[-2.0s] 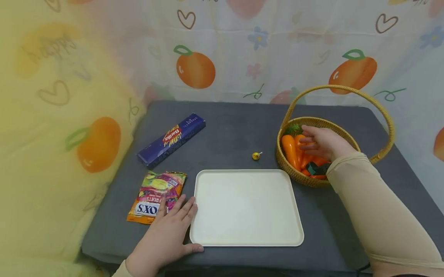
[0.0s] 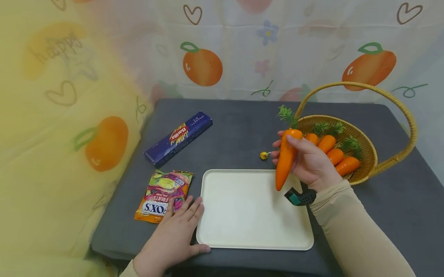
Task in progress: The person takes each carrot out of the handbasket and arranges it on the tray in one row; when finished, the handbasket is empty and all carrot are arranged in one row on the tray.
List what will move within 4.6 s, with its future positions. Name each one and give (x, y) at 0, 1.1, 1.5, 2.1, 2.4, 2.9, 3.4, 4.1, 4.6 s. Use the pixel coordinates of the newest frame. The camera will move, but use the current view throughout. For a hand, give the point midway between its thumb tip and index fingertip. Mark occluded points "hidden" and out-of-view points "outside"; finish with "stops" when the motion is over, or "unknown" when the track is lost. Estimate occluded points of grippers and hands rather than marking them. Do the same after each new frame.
orange carrot with green leaves: (287, 155) (217, 195) (209, 198) stops
orange carrot with green leaves: (312, 140) (312, 140) (312, 140) (312, 140) (312, 140) (312, 140) (312, 140) (299, 145) (303, 142)
right hand: (276, 134) (215, 175) (216, 180) (222, 189) (249, 159) (319, 116) (331, 127) (310, 131) (303, 128)

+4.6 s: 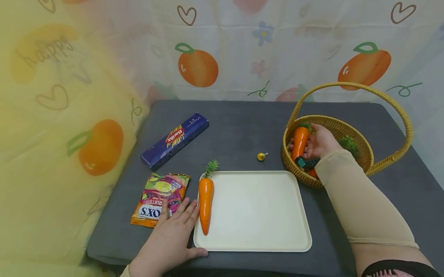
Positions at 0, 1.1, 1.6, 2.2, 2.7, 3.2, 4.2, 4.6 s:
orange carrot with green leaves: (300, 143) (313, 145) (276, 174) (236, 198) (221, 200) stops
right hand: (299, 128) (309, 121) (271, 147) (236, 172) (230, 176) (233, 181) (332, 126) (344, 132)

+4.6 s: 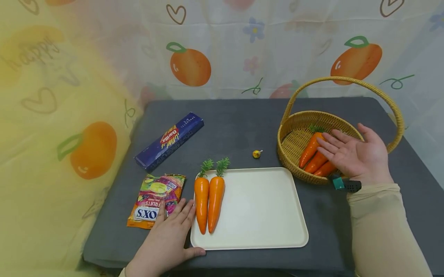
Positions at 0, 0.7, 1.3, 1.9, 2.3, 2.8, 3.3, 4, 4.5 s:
orange carrot with green leaves: (311, 148) (304, 140) (301, 135) (300, 130) (299, 131) (303, 132) (280, 168) (248, 197) (232, 200)
right hand: (337, 127) (326, 132) (319, 130) (314, 122) (302, 114) (301, 113) (269, 149) (236, 177) (234, 181)

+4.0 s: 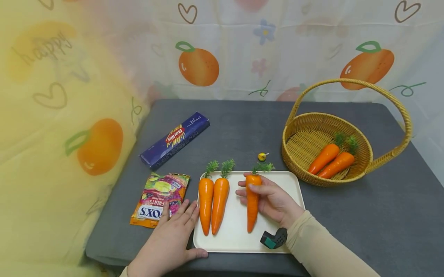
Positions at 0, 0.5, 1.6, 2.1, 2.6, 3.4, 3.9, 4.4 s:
orange carrot with green leaves: (253, 200) (236, 202) stops
orange carrot with green leaves: (324, 157) (324, 157) (324, 157) (324, 157) (324, 157) (311, 145) (305, 139) (303, 136)
right hand: (241, 179) (239, 183) (261, 173) (348, 137) (355, 149) (329, 141) (320, 134) (310, 127)

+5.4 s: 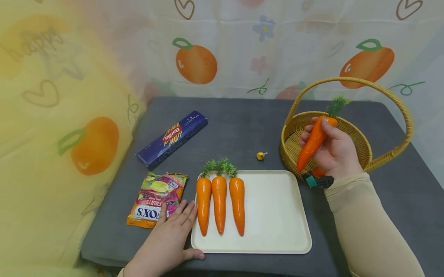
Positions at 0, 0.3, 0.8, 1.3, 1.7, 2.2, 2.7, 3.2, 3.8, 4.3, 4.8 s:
orange carrot with green leaves: (314, 142) (302, 164) (278, 196) (262, 201) (249, 201) stops
orange carrot with green leaves: (338, 167) (338, 167) (338, 167) (338, 167) (338, 167) (338, 167) (338, 167) (338, 167) (338, 167) (318, 154) (307, 144)
right hand: (311, 119) (296, 141) (266, 172) (253, 181) (252, 183) (253, 186) (266, 179) (320, 143) (361, 148) (339, 144) (321, 137)

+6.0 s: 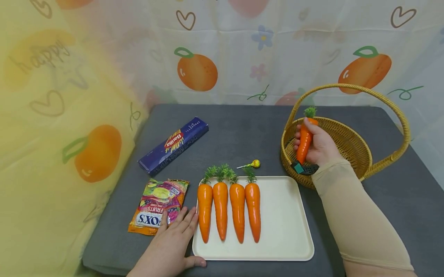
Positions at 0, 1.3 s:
orange carrot with green leaves: (305, 140) (286, 203)
right hand: (295, 123) (274, 176)

